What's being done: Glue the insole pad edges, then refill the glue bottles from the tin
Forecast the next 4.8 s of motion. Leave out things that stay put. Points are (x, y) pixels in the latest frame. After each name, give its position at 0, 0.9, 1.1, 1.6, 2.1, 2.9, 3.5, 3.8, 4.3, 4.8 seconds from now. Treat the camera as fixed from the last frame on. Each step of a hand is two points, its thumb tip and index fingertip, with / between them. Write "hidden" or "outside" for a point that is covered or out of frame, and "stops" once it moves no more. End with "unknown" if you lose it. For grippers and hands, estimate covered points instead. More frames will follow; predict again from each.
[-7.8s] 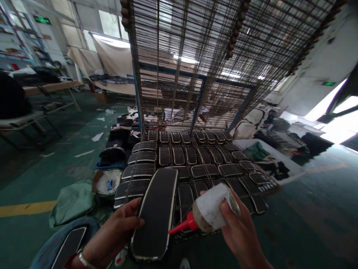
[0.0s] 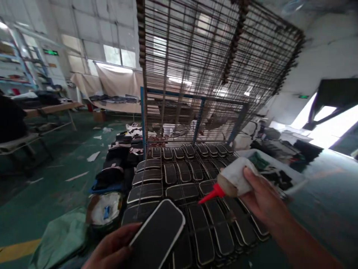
glue bottle with red nozzle: (235, 179) (249, 178) (246, 177) (249, 183) (241, 177) (223, 190) (213, 214) (209, 221) (211, 209) (205, 222)
black insole pad with pale edge: (156, 238) (199, 240) (199, 239) (184, 233) (179, 216) (171, 223) (160, 231) (149, 226) (141, 221) (143, 214)
left hand: (138, 245)/(148, 227) (182, 237)/(187, 223) (180, 238)/(188, 223) (166, 225)/(173, 213) (171, 220)/(168, 206) (165, 219)/(163, 205) (153, 219)/(151, 203) (140, 220)/(138, 205) (125, 229)/(120, 226) (131, 226)/(125, 222)
right hand: (243, 169)/(237, 165) (260, 169)/(249, 166) (255, 169)/(246, 166) (257, 175)/(248, 167) (252, 169)/(245, 168) (233, 182)/(227, 179) (223, 205)/(216, 193) (217, 211)/(211, 196) (223, 202)/(216, 188) (217, 222)/(213, 200)

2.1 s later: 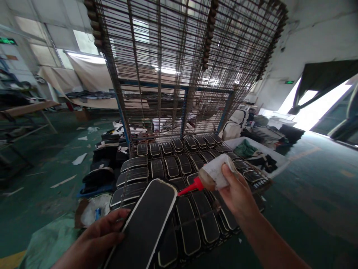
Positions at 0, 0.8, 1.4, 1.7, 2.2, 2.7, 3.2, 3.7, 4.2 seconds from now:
glue bottle with red nozzle: (214, 174) (194, 191) (178, 221) (173, 229) (177, 214) (171, 230) (175, 212) (188, 201) (157, 235)
black insole pad with pale edge: (143, 226) (131, 237) (119, 247) (109, 242) (103, 236) (108, 226) (108, 227) (105, 213) (139, 198)
left hand: (131, 234)/(133, 216) (123, 234)/(126, 216) (109, 236)/(113, 215) (95, 238)/(97, 219) (82, 249)/(71, 249) (92, 242)/(83, 240) (92, 242)/(85, 237) (110, 229)/(101, 229) (152, 209)/(147, 211)
right hand: (224, 165)/(219, 163) (203, 181)/(200, 177) (188, 210)/(185, 195) (182, 217)/(180, 199) (188, 206)/(186, 189) (181, 230)/(183, 202) (182, 212)/(186, 190) (193, 194)/(190, 188) (172, 213)/(160, 212)

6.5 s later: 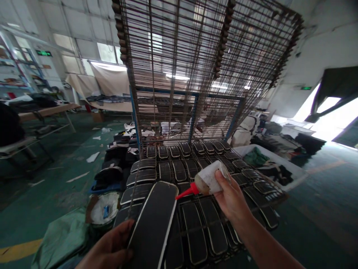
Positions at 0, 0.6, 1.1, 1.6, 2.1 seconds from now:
glue bottle with red nozzle: (209, 180) (201, 200) (200, 218) (200, 221) (191, 212)
black insole pad with pale edge: (154, 227) (146, 237) (143, 241) (141, 221) (150, 215)
left hand: (137, 252)/(146, 229) (139, 247)/(147, 225) (138, 241)/(141, 223) (136, 226)/(137, 211) (145, 223)/(143, 210)
right hand: (218, 172)/(215, 170) (212, 192)/(207, 184) (210, 209)/(205, 195) (211, 215)/(208, 199) (203, 200)/(195, 197)

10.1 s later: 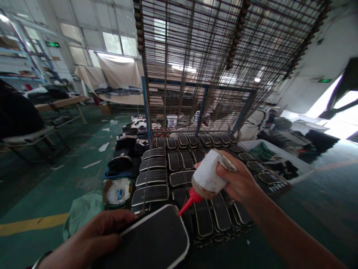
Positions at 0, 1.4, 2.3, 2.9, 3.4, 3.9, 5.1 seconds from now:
glue bottle with red nozzle: (209, 176) (204, 175) (189, 201) (182, 212) (191, 195) (183, 202) (155, 212)
black insole pad with pale edge: (150, 241) (140, 217) (129, 227) (125, 213) (131, 203) (132, 196) (147, 184)
left hand: (128, 242)/(145, 229) (130, 218)/(135, 204) (125, 210)/(128, 197) (117, 203)/(116, 194) (119, 208)/(111, 204) (122, 205)/(117, 199) (151, 193)/(151, 198)
right hand: (218, 167)/(211, 157) (212, 167)/(210, 165) (199, 192)/(195, 182) (193, 205)/(189, 189) (200, 191)/(201, 178) (191, 200)/(193, 186) (165, 198)/(161, 190)

